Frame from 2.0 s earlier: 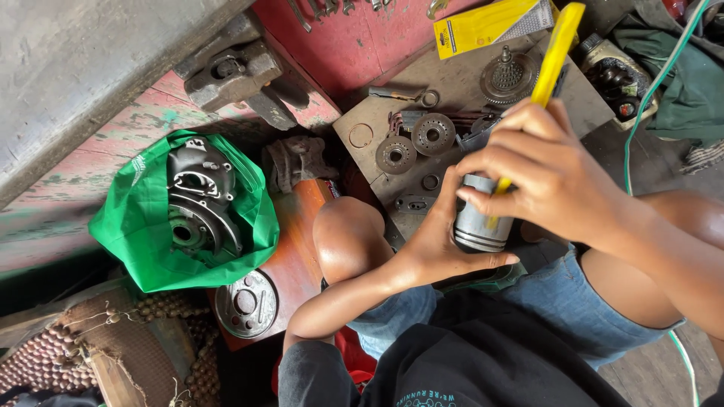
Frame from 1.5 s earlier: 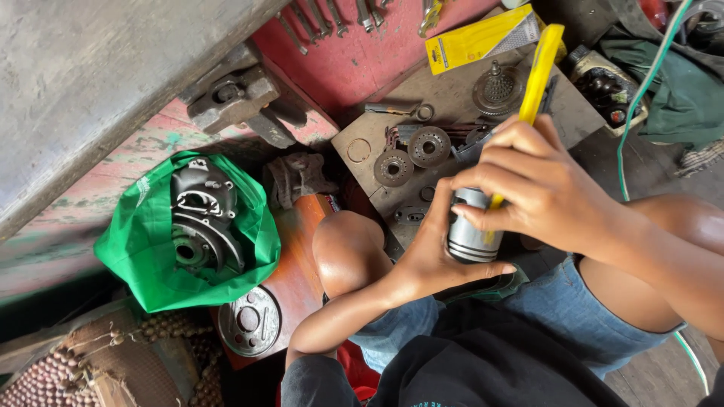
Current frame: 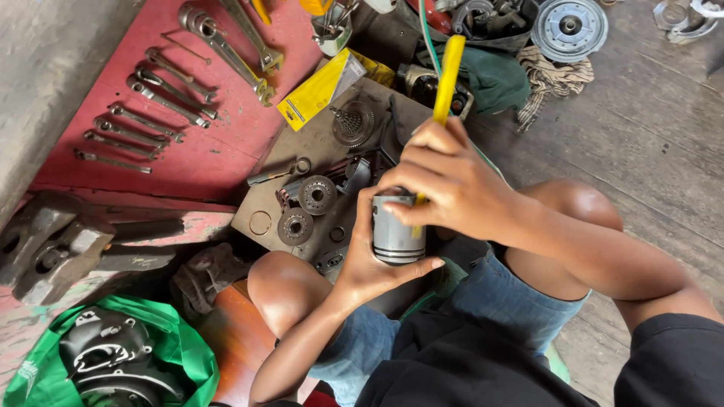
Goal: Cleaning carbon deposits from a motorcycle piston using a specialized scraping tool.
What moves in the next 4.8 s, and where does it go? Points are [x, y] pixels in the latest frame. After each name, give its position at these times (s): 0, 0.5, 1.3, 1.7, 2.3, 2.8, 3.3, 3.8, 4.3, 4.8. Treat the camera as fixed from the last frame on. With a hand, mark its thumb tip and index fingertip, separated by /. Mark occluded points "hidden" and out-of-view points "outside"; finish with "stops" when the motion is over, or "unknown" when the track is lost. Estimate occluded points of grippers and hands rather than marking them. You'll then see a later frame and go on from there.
grey metal piston: [398, 227] [401, 222] [323, 259] [305, 269] [321, 266] [329, 262] [311, 277] [296, 291] [290, 300] [294, 297]
yellow utility knife scraper: [440, 120] [427, 148] [336, 153] [307, 171] [312, 211] [315, 188] [299, 183] [283, 181] [280, 194] [283, 169]
left hand: [436, 263]/[400, 189] [441, 255]/[406, 186] [365, 295]/[308, 218] [345, 301]/[288, 235] [365, 291]/[315, 230] [371, 286]/[323, 228] [353, 308]/[302, 242] [343, 315]/[281, 256] [333, 326]/[275, 266] [335, 326]/[280, 260]
right hand: [389, 198]/[389, 187] [391, 226]/[391, 211] [306, 239]/[300, 228] [287, 251]/[276, 242] [302, 289]/[288, 277] [295, 267]/[283, 252] [282, 263]/[273, 250] [268, 263]/[256, 253] [268, 272]/[252, 259] [252, 244]/[247, 228]

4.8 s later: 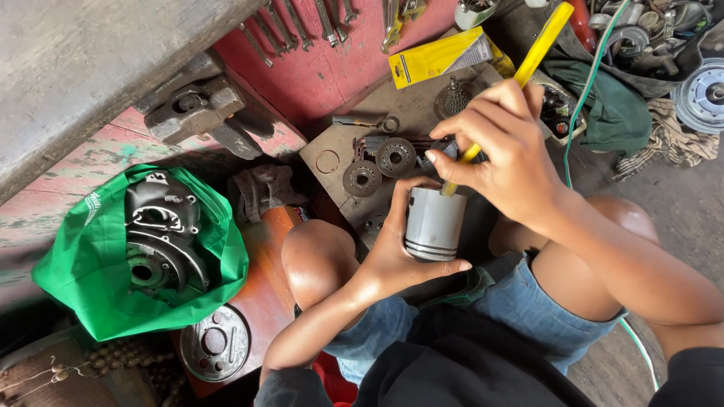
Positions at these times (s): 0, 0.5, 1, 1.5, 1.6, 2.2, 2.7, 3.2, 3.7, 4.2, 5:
grey metal piston: [434, 224] [429, 223] [424, 224] [418, 227] [424, 229] [433, 234] [434, 234] [433, 229] stops
yellow utility knife scraper: [510, 93] [464, 156] [459, 154] [458, 160] [479, 126] [479, 125] [488, 130] [482, 125] [488, 122] [473, 136] [461, 156]
left hand: [465, 266]/[435, 185] [466, 265]/[435, 186] [462, 264]/[429, 183] [454, 275]/[425, 191] [452, 281]/[428, 191] [459, 286]/[439, 197] [461, 282]/[440, 201] [463, 276]/[441, 194] stops
right hand: [428, 156]/[435, 138] [422, 228]/[420, 214] [409, 230]/[407, 212] [408, 233]/[413, 217] [417, 198]/[425, 185] [419, 196]/[424, 185] [424, 201]/[428, 189] [420, 204]/[421, 186] [427, 199]/[426, 181] [421, 217]/[422, 197] [421, 235]/[416, 218]

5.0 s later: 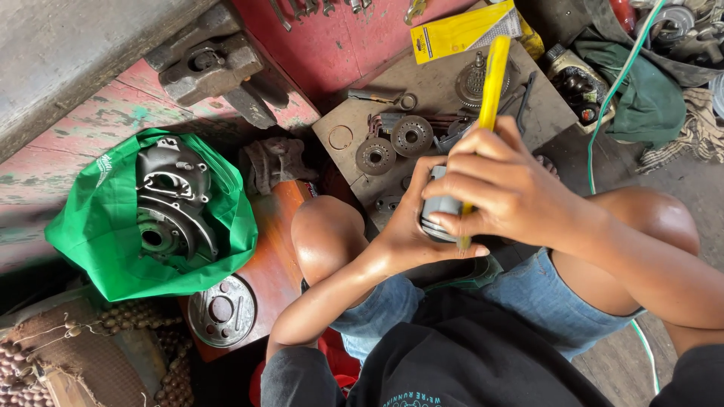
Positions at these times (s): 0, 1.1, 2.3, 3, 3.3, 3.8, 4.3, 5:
grey metal piston: [446, 206] [451, 204] [451, 199] [449, 207] [455, 207] [459, 216] [468, 219] [456, 208]
yellow utility knife scraper: [485, 131] [512, 100] [508, 99] [487, 148] [513, 128] [543, 117] [533, 111] [506, 132]
left hand: [480, 253]/[460, 168] [478, 255]/[460, 174] [478, 247]/[455, 170] [483, 260]/[471, 173] [486, 257]/[464, 172] [479, 276]/[470, 179] [484, 278]/[485, 183] [480, 252]/[457, 162]
right hand: [436, 212]/[433, 193] [442, 180]/[445, 165] [435, 179]/[444, 165] [439, 224]/[433, 209] [455, 202]/[457, 184] [466, 194]/[470, 176] [461, 189]/[462, 173] [450, 204]/[452, 190]

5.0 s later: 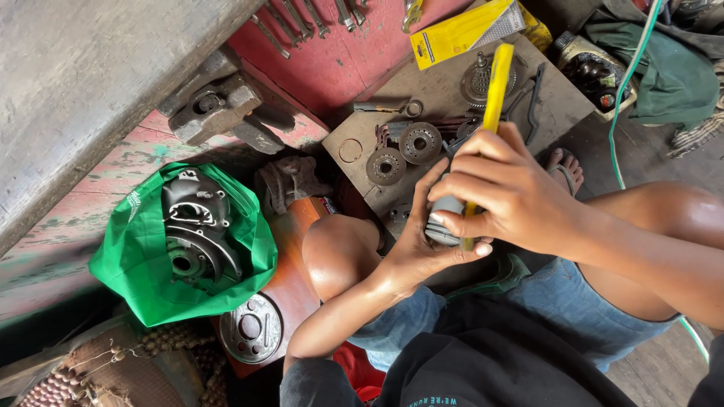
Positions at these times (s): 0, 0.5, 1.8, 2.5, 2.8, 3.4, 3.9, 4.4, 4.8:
grey metal piston: [450, 213] [459, 219] [458, 213] [449, 214] [460, 214] [497, 199] [530, 188] [522, 188] [511, 191]
yellow utility knife scraper: [488, 136] [490, 126] [525, 107] [483, 149] [520, 110] [551, 138] [601, 123] [613, 105] [577, 125]
left hand: [477, 255]/[449, 166] [483, 266]/[468, 190] [482, 264]/[459, 174] [478, 261]/[458, 177] [483, 264]/[466, 180] [518, 247]/[509, 157] [556, 235]/[563, 157] [546, 233]/[538, 166] [534, 237]/[522, 145]
right hand: [440, 211]/[439, 197] [438, 198]/[439, 190] [454, 176]/[461, 159] [438, 226]/[438, 209] [455, 184]/[454, 171] [493, 208]/[507, 197] [533, 187]/[550, 178] [536, 172]/[555, 160] [513, 204]/[537, 186]

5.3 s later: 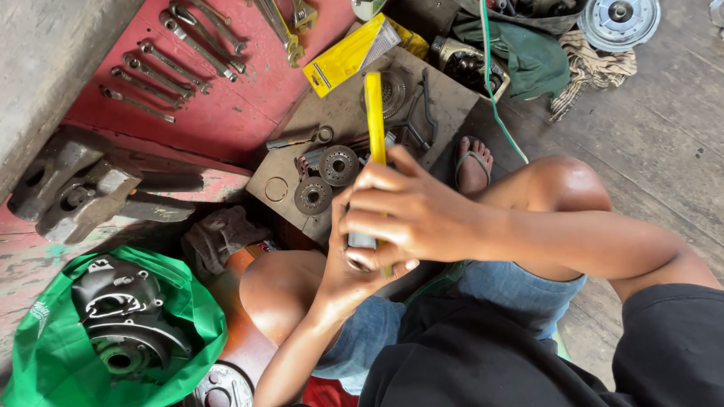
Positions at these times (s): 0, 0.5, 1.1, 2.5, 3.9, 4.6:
grey metal piston: [364, 234] [357, 249] [365, 237] [349, 245] [332, 251] [346, 246]
yellow utility knife scraper: [378, 164] [368, 167] [383, 127] [364, 131] [336, 185] [353, 151]
left hand: [408, 264]/[371, 188] [394, 285]/[359, 207] [397, 279]/[357, 202] [385, 286]/[340, 205] [372, 287]/[332, 208] [380, 289]/[342, 206]
right hand: [353, 247]/[354, 225] [343, 246]/[336, 232] [343, 202]/[341, 186] [328, 209]/[329, 196] [319, 265]/[312, 251] [318, 225]/[318, 214]

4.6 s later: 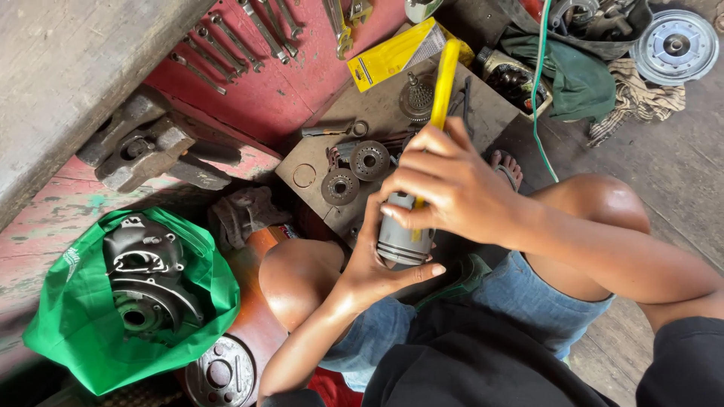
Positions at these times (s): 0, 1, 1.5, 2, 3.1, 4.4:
grey metal piston: [405, 228] [396, 230] [394, 235] stops
yellow utility knife scraper: [434, 132] [417, 142] [418, 148] [424, 147] [398, 172] [406, 153]
left hand: [435, 274]/[405, 190] [428, 270]/[396, 196] [429, 274]/[397, 199] [428, 274]/[396, 196] [428, 273]/[400, 195] [432, 271]/[397, 213]
right hand: [388, 202]/[392, 190] [377, 216]/[370, 201] [382, 225]/[372, 205] [382, 220]/[383, 204] [373, 243]/[366, 232] [360, 223]/[370, 210]

